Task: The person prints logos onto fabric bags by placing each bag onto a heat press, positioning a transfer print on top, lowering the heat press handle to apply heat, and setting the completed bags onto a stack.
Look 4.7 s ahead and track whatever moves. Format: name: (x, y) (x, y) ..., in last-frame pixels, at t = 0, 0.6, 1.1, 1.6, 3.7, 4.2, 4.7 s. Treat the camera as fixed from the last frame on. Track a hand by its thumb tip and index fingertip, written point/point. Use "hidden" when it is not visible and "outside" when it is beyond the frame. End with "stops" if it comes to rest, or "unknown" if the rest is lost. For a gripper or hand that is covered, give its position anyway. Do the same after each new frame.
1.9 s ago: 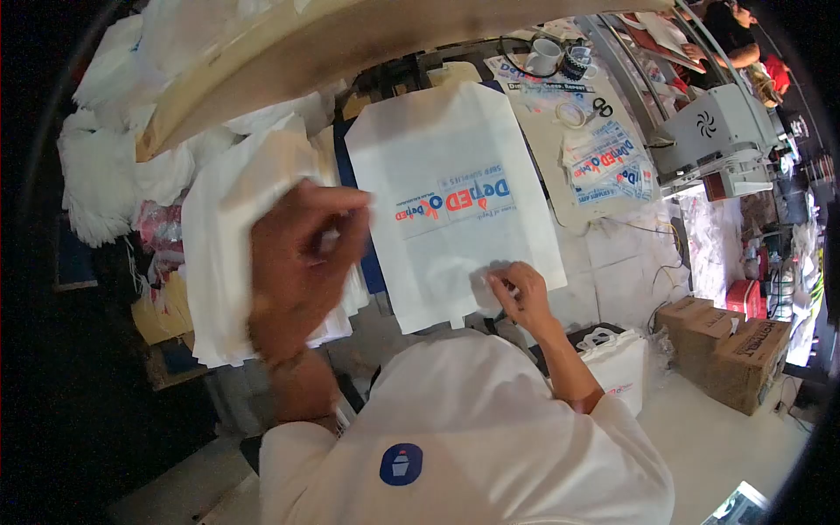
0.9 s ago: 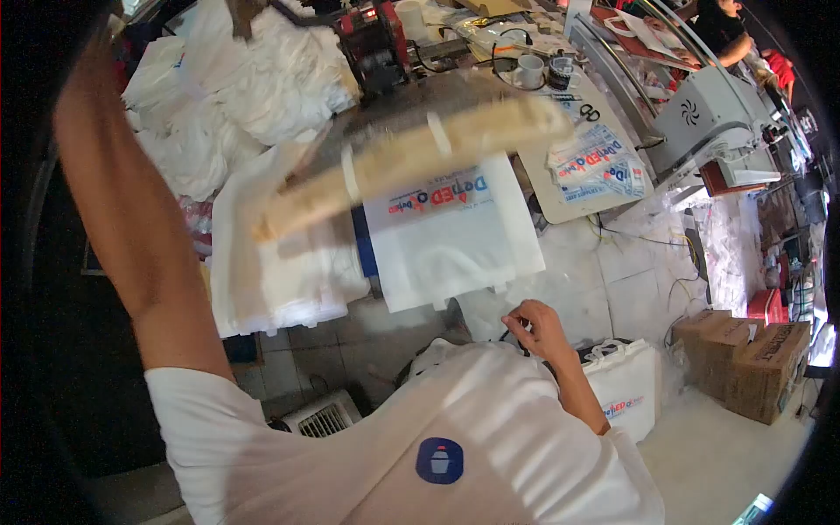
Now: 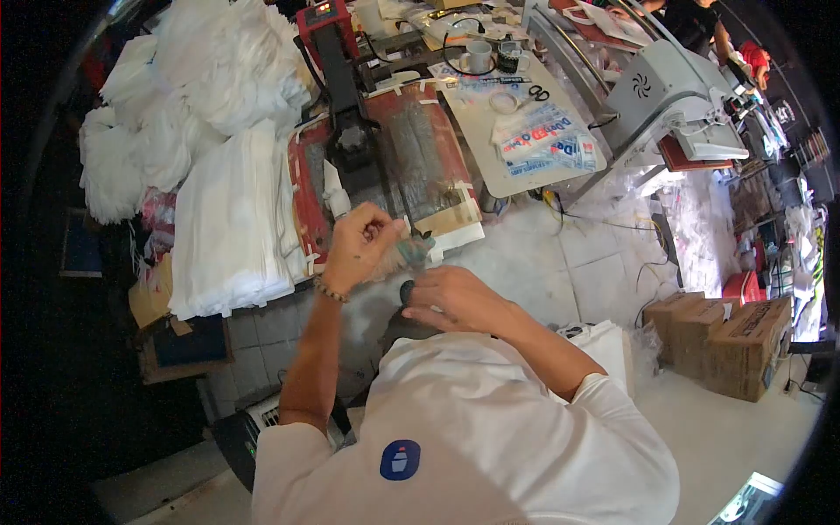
heat press upper platen with handle: (381, 168) (374, 168) (368, 164) (368, 165) hidden hidden (301, 39)
left hand: (398, 220)/(385, 224) (351, 132)/(336, 133) stops
right hand: (411, 313)/(424, 303) (347, 268)/(373, 255) stops

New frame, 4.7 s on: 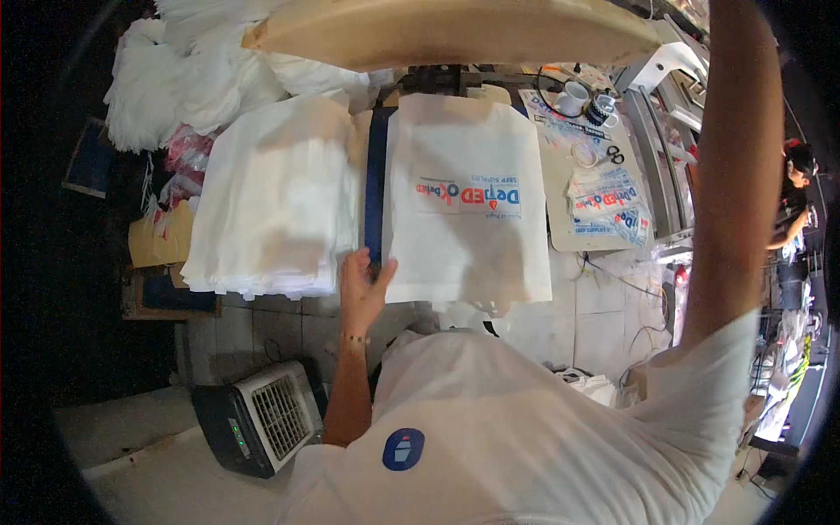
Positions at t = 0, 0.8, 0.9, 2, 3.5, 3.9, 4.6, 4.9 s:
white fabric tote bag: (466, 199) (459, 204) (461, 204) (493, 155) (493, 155) (482, 198) (456, 210) (458, 203)
heat press upper platen with handle: (453, 29) (409, 49) stops
clear logo transfer film: (467, 197) (463, 200) (465, 200) (477, 182) (477, 182) (473, 197) (458, 205) (466, 204)
left hand: (387, 255)/(371, 252) (382, 203)/(374, 205) (380, 202)/(372, 200) (596, 72)/(589, 70) (589, 99)/(586, 95) (547, 186)/(536, 174) (439, 168)/(401, 158) (444, 182)/(416, 160)

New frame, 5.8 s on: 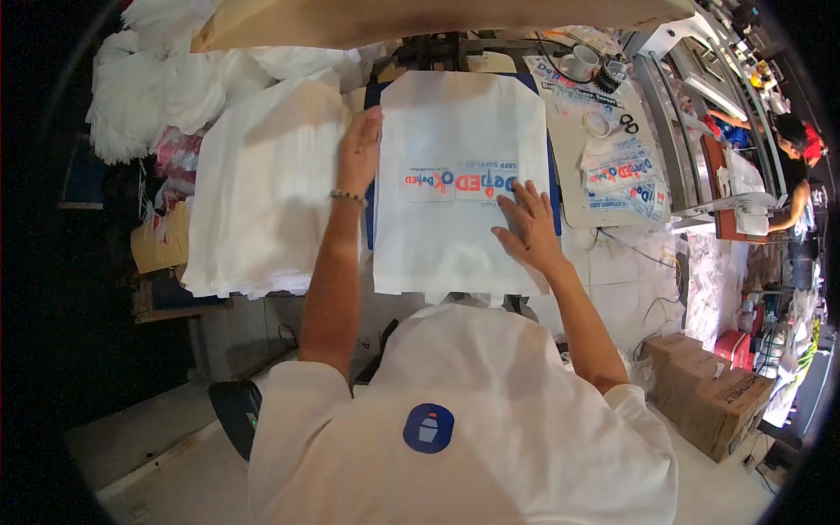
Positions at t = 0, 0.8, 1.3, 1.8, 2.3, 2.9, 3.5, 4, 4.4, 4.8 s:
white fabric tote bag: (459, 184) (460, 185) (463, 182) (463, 182) (463, 182) (463, 182) (463, 182) (463, 184) (501, 212) (553, 218)
clear logo transfer film: (461, 182) (464, 176) (465, 175) (469, 176) (469, 176) (462, 167) (340, 143) hidden hidden hidden
left hand: (373, 113)/(377, 108) (417, 204)/(408, 177) (443, 207)/(437, 191) (444, 189)/(442, 188) (426, 166)/(422, 167) (411, 149)/(407, 151) (336, 133)/(333, 133) (394, 253)/(377, 264) (423, 266)/(409, 265) (478, 238)/(463, 251)
right hand: (498, 230)/(503, 197) (540, 216)/(547, 193) (481, 235)/(479, 208) (479, 234)/(473, 212) (480, 235)/(473, 211) (480, 234)/(473, 212) (500, 222)/(497, 198) (532, 185)/(548, 185) (563, 236)/(567, 239) (591, 252)/(615, 243)

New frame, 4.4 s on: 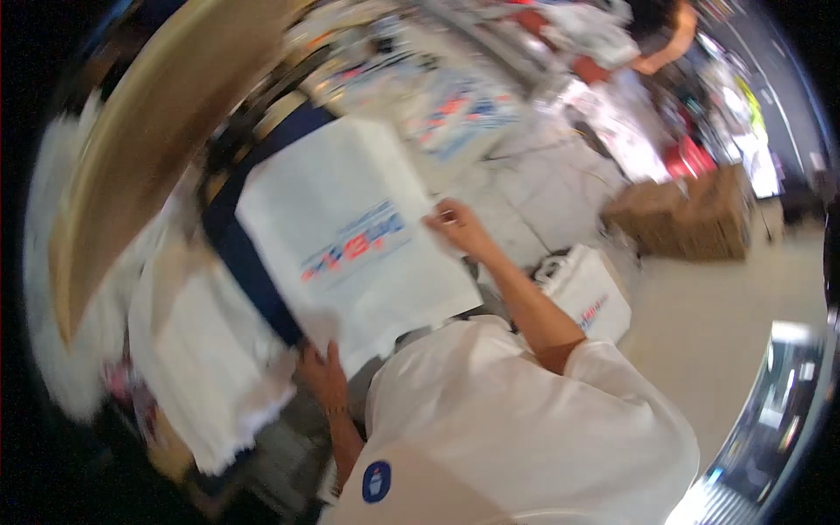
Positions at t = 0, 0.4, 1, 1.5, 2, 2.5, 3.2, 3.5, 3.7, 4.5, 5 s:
white fabric tote bag: (357, 243) (392, 218) (425, 209) (465, 210) (532, 165) (599, 190) (545, 282) (507, 287) (488, 278) (471, 278) (474, 278)
left hand: (332, 337)/(324, 342) (337, 294)/(335, 313) (415, 255)/(383, 227) (480, 275)/(486, 231) (488, 294)/(500, 254) (562, 303)/(578, 232) (540, 241)/(548, 239) (525, 256)/(522, 255) (507, 248)/(505, 246) (483, 251)/(480, 247) (490, 247)/(487, 242)
right hand: (424, 218)/(433, 215) (454, 215)/(472, 187) (478, 236)/(473, 223) (466, 249)/(459, 236) (542, 195)/(551, 163) (581, 203)/(598, 181) (519, 348)/(529, 338) (517, 341)/(541, 335) (513, 321)/(522, 312) (507, 310)/(501, 322) (499, 319)/(498, 328)

